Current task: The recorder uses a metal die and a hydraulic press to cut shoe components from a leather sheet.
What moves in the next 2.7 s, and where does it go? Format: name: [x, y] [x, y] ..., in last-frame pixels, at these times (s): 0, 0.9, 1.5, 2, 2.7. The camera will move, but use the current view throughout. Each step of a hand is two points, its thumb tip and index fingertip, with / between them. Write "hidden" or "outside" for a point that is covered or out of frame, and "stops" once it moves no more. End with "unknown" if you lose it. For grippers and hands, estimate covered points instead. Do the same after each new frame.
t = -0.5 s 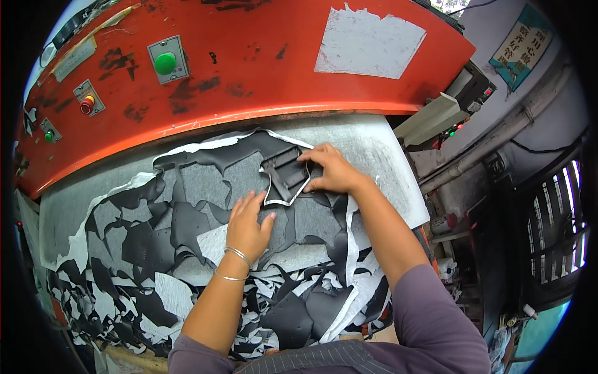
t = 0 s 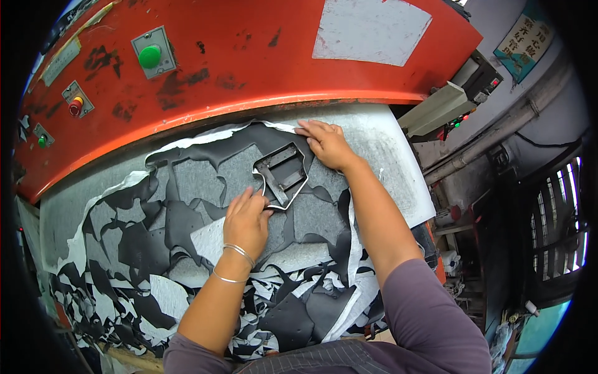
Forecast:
metal cutting die: [281, 175] [295, 156] [300, 159] stops
left hand: [267, 211]/[264, 202] [273, 209]/[261, 180] [280, 218]/[264, 185] [284, 223]/[272, 190] [287, 222]/[272, 192]
right hand: [310, 142]/[297, 128] [318, 162]/[312, 122] [318, 176]/[313, 125] [321, 178]/[313, 132] [318, 178]/[318, 148]

